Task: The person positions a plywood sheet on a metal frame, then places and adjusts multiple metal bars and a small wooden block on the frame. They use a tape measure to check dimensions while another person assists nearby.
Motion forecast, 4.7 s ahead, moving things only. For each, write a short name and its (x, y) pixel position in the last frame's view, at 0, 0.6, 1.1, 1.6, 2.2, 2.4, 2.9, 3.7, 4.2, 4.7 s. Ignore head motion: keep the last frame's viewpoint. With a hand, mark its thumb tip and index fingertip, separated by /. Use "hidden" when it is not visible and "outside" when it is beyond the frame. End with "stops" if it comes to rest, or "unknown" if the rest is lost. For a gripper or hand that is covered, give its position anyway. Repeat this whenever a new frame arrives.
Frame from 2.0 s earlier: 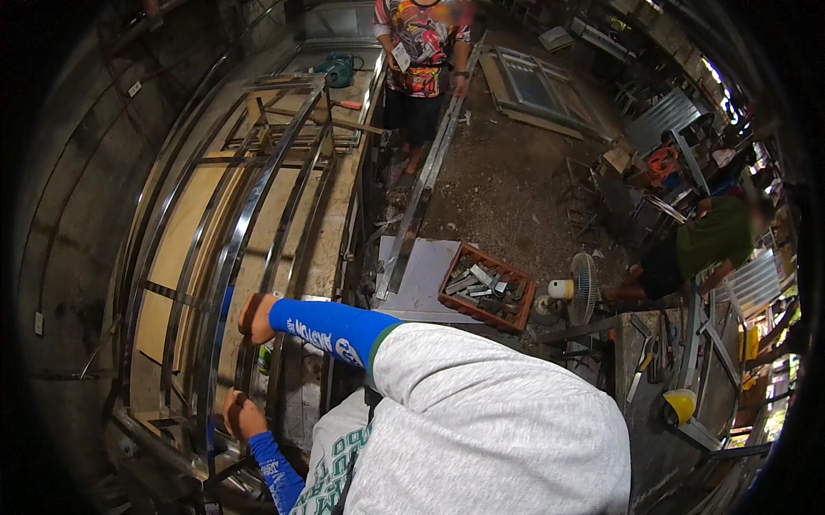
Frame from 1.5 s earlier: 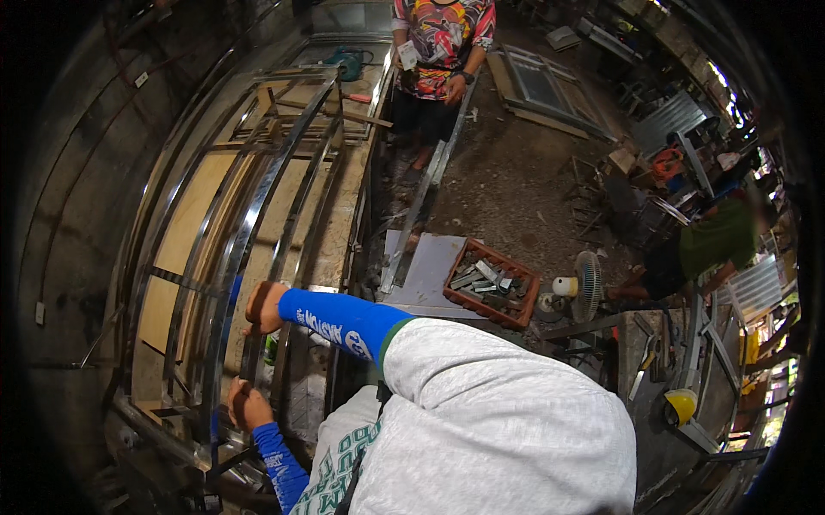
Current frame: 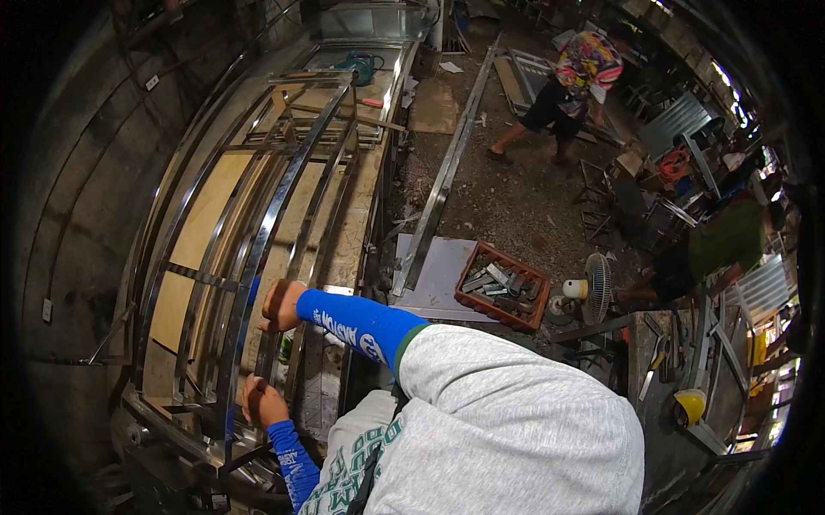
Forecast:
small rectangular plywood block: hidden hidden hidden hidden (588, 107) (588, 107) (588, 107) (588, 107) (449, 68) (413, 172)
steel try square: hidden hidden hidden (295, 382) (317, 423) (319, 418) (308, 438) hidden hidden hidden
left hand: (256, 378)/(253, 376) (258, 376)/(254, 373) (262, 377)/(255, 372) (280, 398)/(269, 386) (314, 448)/(306, 443) (318, 441)/(310, 435) (304, 456)/(294, 447) (320, 443)/(315, 450) (343, 354)/(330, 343) (384, 302)/(372, 288)
right hand: (263, 324)/(284, 312) (264, 321)/(285, 308) (262, 313)/(278, 307) (250, 295)/(257, 297) (258, 314)/(272, 308) (261, 313)/(273, 308) (410, 221)/(409, 216) (500, 105)/(481, 116) (417, 205)/(413, 196) (419, 248)/(407, 226)

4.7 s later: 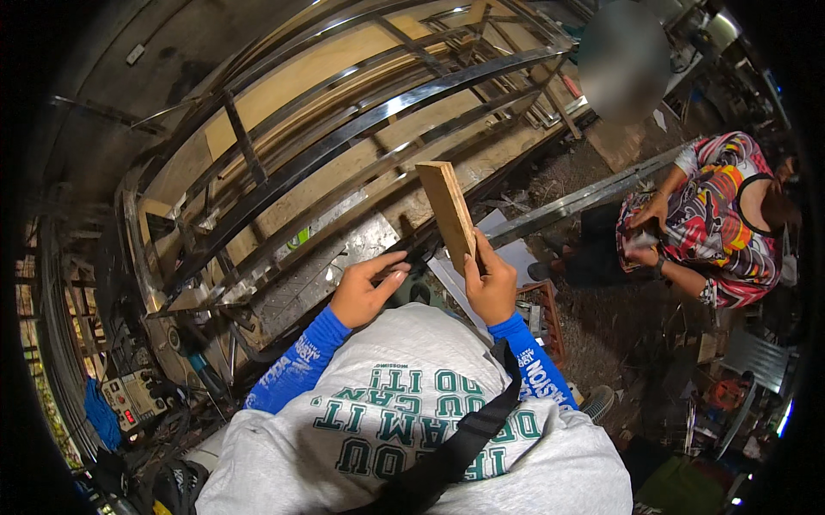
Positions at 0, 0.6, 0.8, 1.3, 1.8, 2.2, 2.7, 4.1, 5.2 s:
small rectangular plywood block: (447, 216) (369, 255) (325, 232) (141, 246) (105, 267) (92, 284) (122, 290) (96, 313) (132, 294)
left hand: (398, 275)/(401, 255) (367, 225)/(360, 222) (338, 221)/(328, 212) (293, 213)/(295, 212) (242, 183)/(245, 183) (251, 185)/(255, 185) (281, 212)/(266, 181) (263, 242)/(244, 187) (258, 245)/(239, 192)
right hand: (468, 258)/(475, 229) (426, 256)/(417, 251) (421, 248)/(419, 239) (346, 226)/(345, 170) (306, 203)/(318, 186) (292, 218)/(315, 209) (294, 241)/(282, 234) (315, 193)/(315, 178) (318, 198)/(324, 186)

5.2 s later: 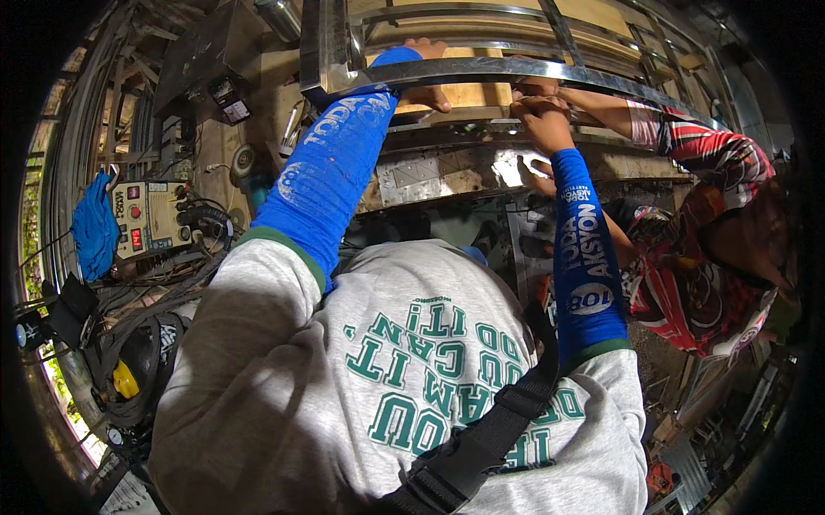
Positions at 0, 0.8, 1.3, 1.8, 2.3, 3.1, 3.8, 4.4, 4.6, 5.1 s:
small rectangular plywood block: (462, 88) (451, 90) (451, 88) (451, 87) (470, 79) (443, 85) (440, 73) (446, 71) (437, 76) (437, 76)
left hand: (445, 112)/(442, 50) (432, 103)/(440, 49) (429, 100)/(437, 47) (432, 96)/(437, 43) (452, 109)/(450, 51) (455, 50)/(435, 58) (457, 39)/(444, 43) (444, 73)/(439, 52) (428, 189)/(427, 168) (408, 223)/(401, 193)
right hand: (517, 109)/(521, 101) (394, 115)/(392, 111) (376, 116)/(381, 107) (386, 115)/(383, 109) (408, 170)/(407, 157) (492, 225)/(489, 229) (517, 231)/(514, 232) (507, 221)/(504, 223) (494, 185)/(505, 172) (505, 175)/(514, 174)

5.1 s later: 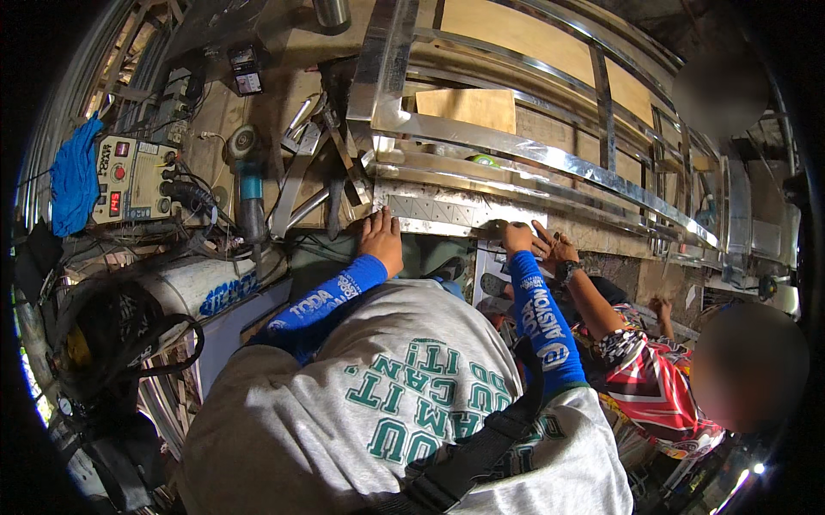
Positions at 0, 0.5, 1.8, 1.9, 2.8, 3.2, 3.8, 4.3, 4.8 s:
steel try square: (436, 215) (451, 249) (590, 80) (585, 75) (576, 72) (575, 67) (581, 70) stops
left hand: (393, 249)/(393, 217) (405, 248)/(414, 202) (553, 70)/(557, 41) (546, 62)/(552, 36) (538, 56)/(542, 28) (535, 49)/(540, 24) (541, 54)/(544, 27) (541, 65)/(548, 38) (530, 58)/(538, 31)
right hand: (496, 221)/(503, 220) (497, 265)/(497, 268) (627, 120)/(620, 124) (625, 120)/(618, 122) (606, 119)/(623, 112) (602, 117)/(627, 104) (611, 112)/(632, 109) (615, 118)/(620, 120) (621, 118)/(627, 120)

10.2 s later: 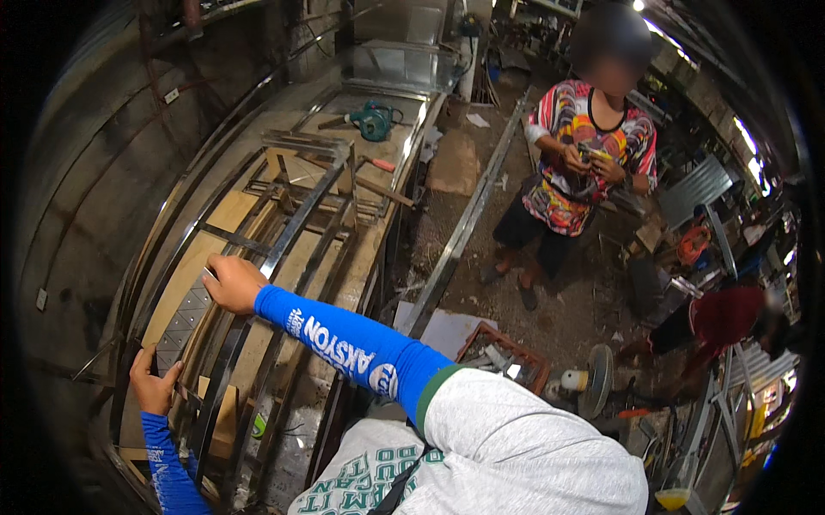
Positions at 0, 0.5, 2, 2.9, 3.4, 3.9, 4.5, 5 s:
steel try square: (184, 322) (202, 322) (214, 340) (198, 339) (185, 342) (196, 338) (196, 342) (198, 345)
green tape measure: (259, 424) hidden hidden (412, 267) (425, 189) (262, 218) stops
left hand: (174, 366)/(156, 347) (192, 363)/(167, 335) (193, 379)/(174, 352) (177, 376)/(160, 351) (172, 377)/(151, 355) (178, 369)/(159, 349) stops
right hand: (206, 277)/(214, 269) (231, 288)/(236, 273) (264, 448)/(250, 433) (431, 260)/(418, 250) (450, 183)/(429, 167) (251, 220)/(255, 212) stops

